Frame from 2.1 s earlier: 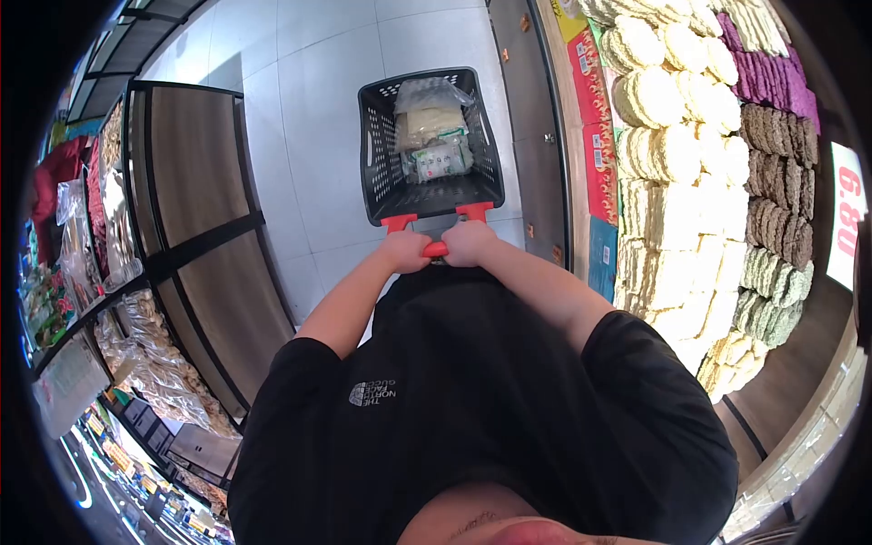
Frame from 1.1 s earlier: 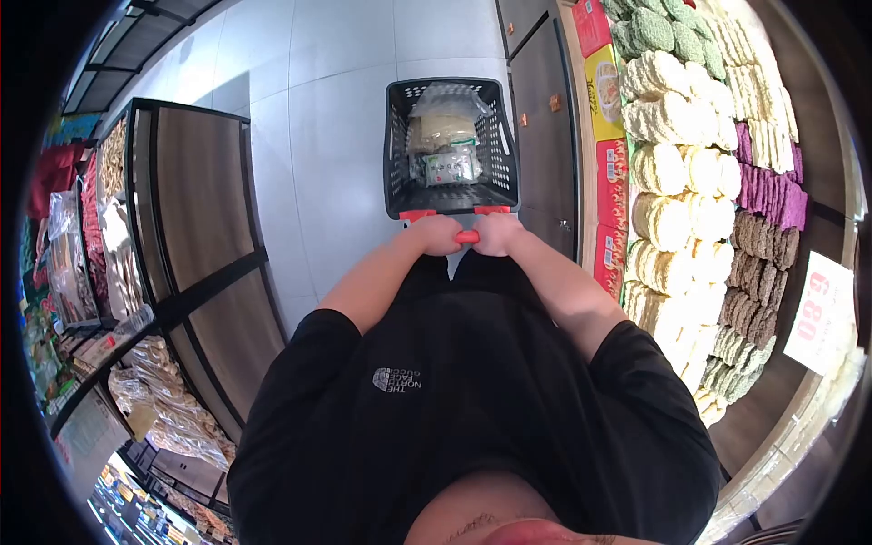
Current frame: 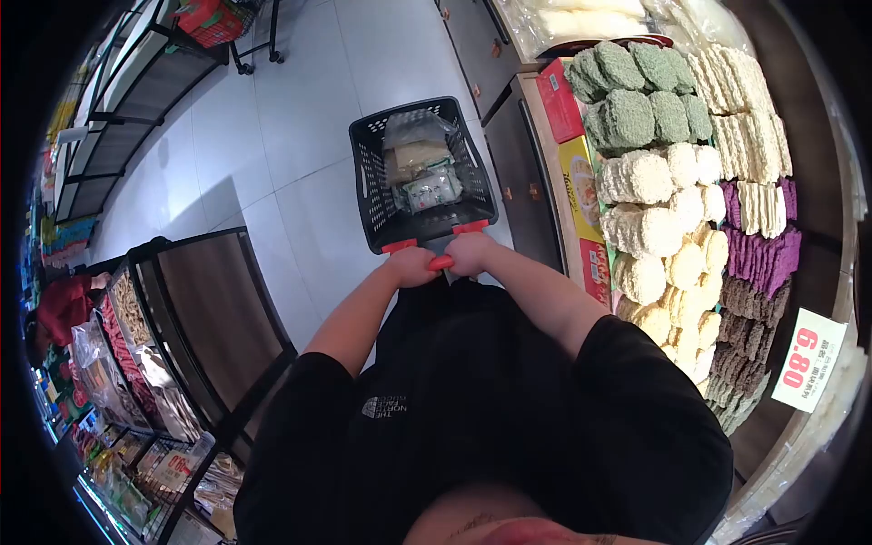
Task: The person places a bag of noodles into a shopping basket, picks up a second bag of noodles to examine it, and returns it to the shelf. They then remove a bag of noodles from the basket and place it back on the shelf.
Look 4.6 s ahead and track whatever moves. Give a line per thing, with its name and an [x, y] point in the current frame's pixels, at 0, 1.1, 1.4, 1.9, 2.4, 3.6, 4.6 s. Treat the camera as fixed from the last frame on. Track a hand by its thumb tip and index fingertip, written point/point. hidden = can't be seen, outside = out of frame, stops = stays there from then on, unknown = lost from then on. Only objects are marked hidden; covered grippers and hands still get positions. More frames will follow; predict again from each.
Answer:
black shopping basket with red handle: [424, 174] [414, 88] [417, 68] [411, 46] [389, 24] outside outside
left hand: [437, 275]/[428, 268] [404, 178]/[400, 178] [395, 154]/[390, 156] [397, 125]/[391, 127] [398, 92]/[392, 98] [378, 13]/[377, 20] outside
right hand: [455, 269]/[459, 264] [425, 173]/[429, 173] [418, 148]/[422, 150] [415, 117]/[421, 122] [414, 87]/[420, 90] [394, 5]/[399, 12] outside

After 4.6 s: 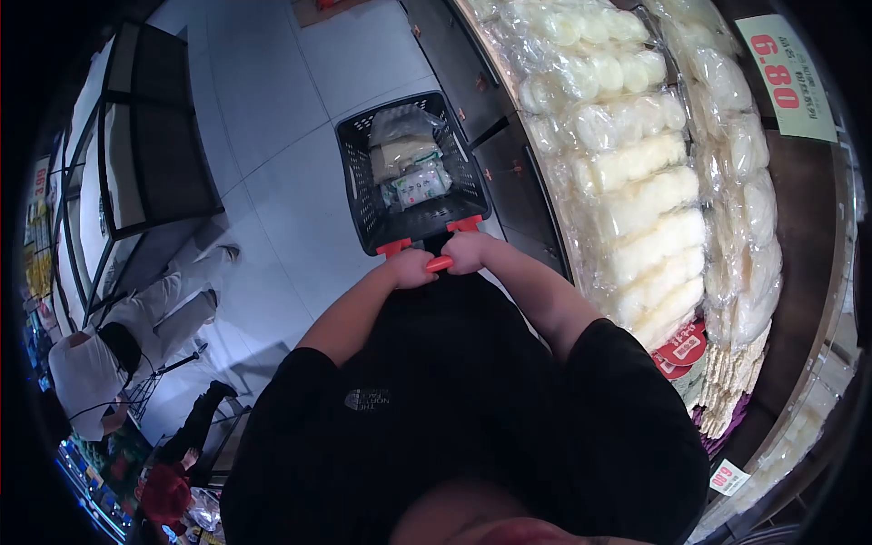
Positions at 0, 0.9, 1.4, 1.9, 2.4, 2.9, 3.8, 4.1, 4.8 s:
black shopping basket with red handle: [411, 172] [411, 104] [374, 93] [352, 93] [363, 79] [370, 54] [340, 68] [354, 97] [392, 186]
left hand: [434, 279]/[428, 270] [410, 201]/[405, 197] [391, 174]/[387, 174] [355, 179]/[354, 177] [358, 169]/[358, 172] [351, 131]/[345, 130] [308, 119]/[309, 132] [308, 143]/[312, 149] [331, 201]/[342, 200]
right hand: [455, 273]/[456, 266] [434, 193]/[434, 190] [411, 171]/[419, 163] [372, 174]/[382, 170] [379, 156]/[386, 153] [368, 123]/[377, 119] [313, 129]/[324, 134] [316, 170]/[325, 170] [317, 276]/[324, 278]

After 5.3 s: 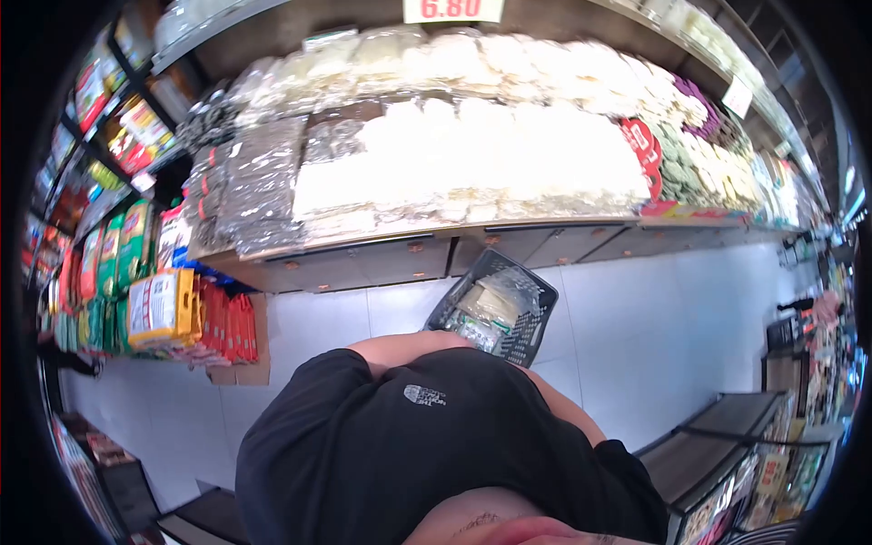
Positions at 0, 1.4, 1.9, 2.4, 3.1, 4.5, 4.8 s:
black shopping basket with red handle: [492, 309] [538, 310] [579, 287] [604, 291] [646, 292] [700, 284] [706, 280]
left hand: [468, 356]/[465, 353] [475, 318]/[473, 317] [531, 290]/[529, 291] [556, 291]/[554, 292] [607, 283]/[604, 286] [680, 268]/[676, 271] [689, 271]/[687, 275]
right hand: [483, 380]/[485, 377] [481, 350]/[482, 353] [527, 328]/[539, 330] [564, 329]/[563, 334] [614, 319]/[610, 322] [681, 294]/[675, 299] [690, 297]/[686, 302]

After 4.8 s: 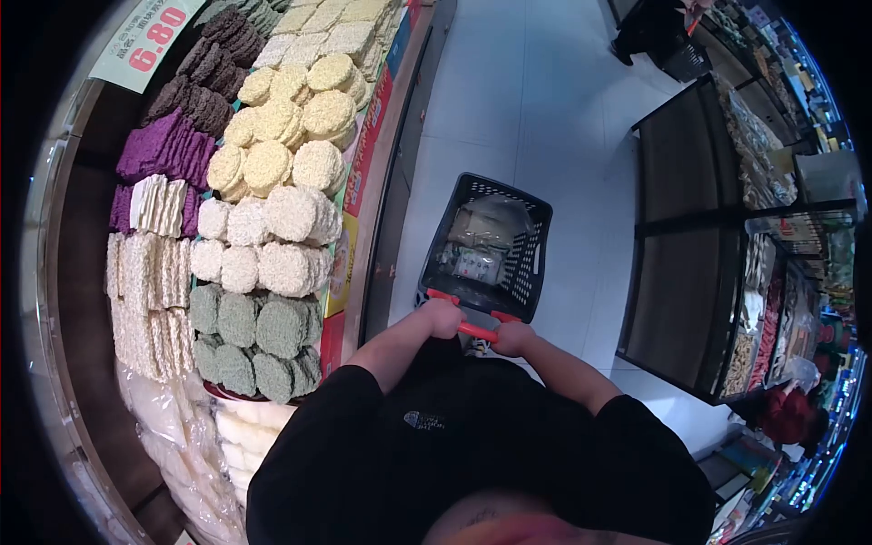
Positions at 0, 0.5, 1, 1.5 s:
black shopping basket with red handle: [488, 248] [507, 188] [529, 127] [521, 80]
left hand: [452, 328]/[457, 326] [472, 259]/[477, 259] [508, 191]/[508, 190] [512, 131]/[517, 135]
right hand: [494, 346]/[499, 343] [504, 270]/[510, 270] [537, 195]/[541, 199] [544, 133]/[549, 139]

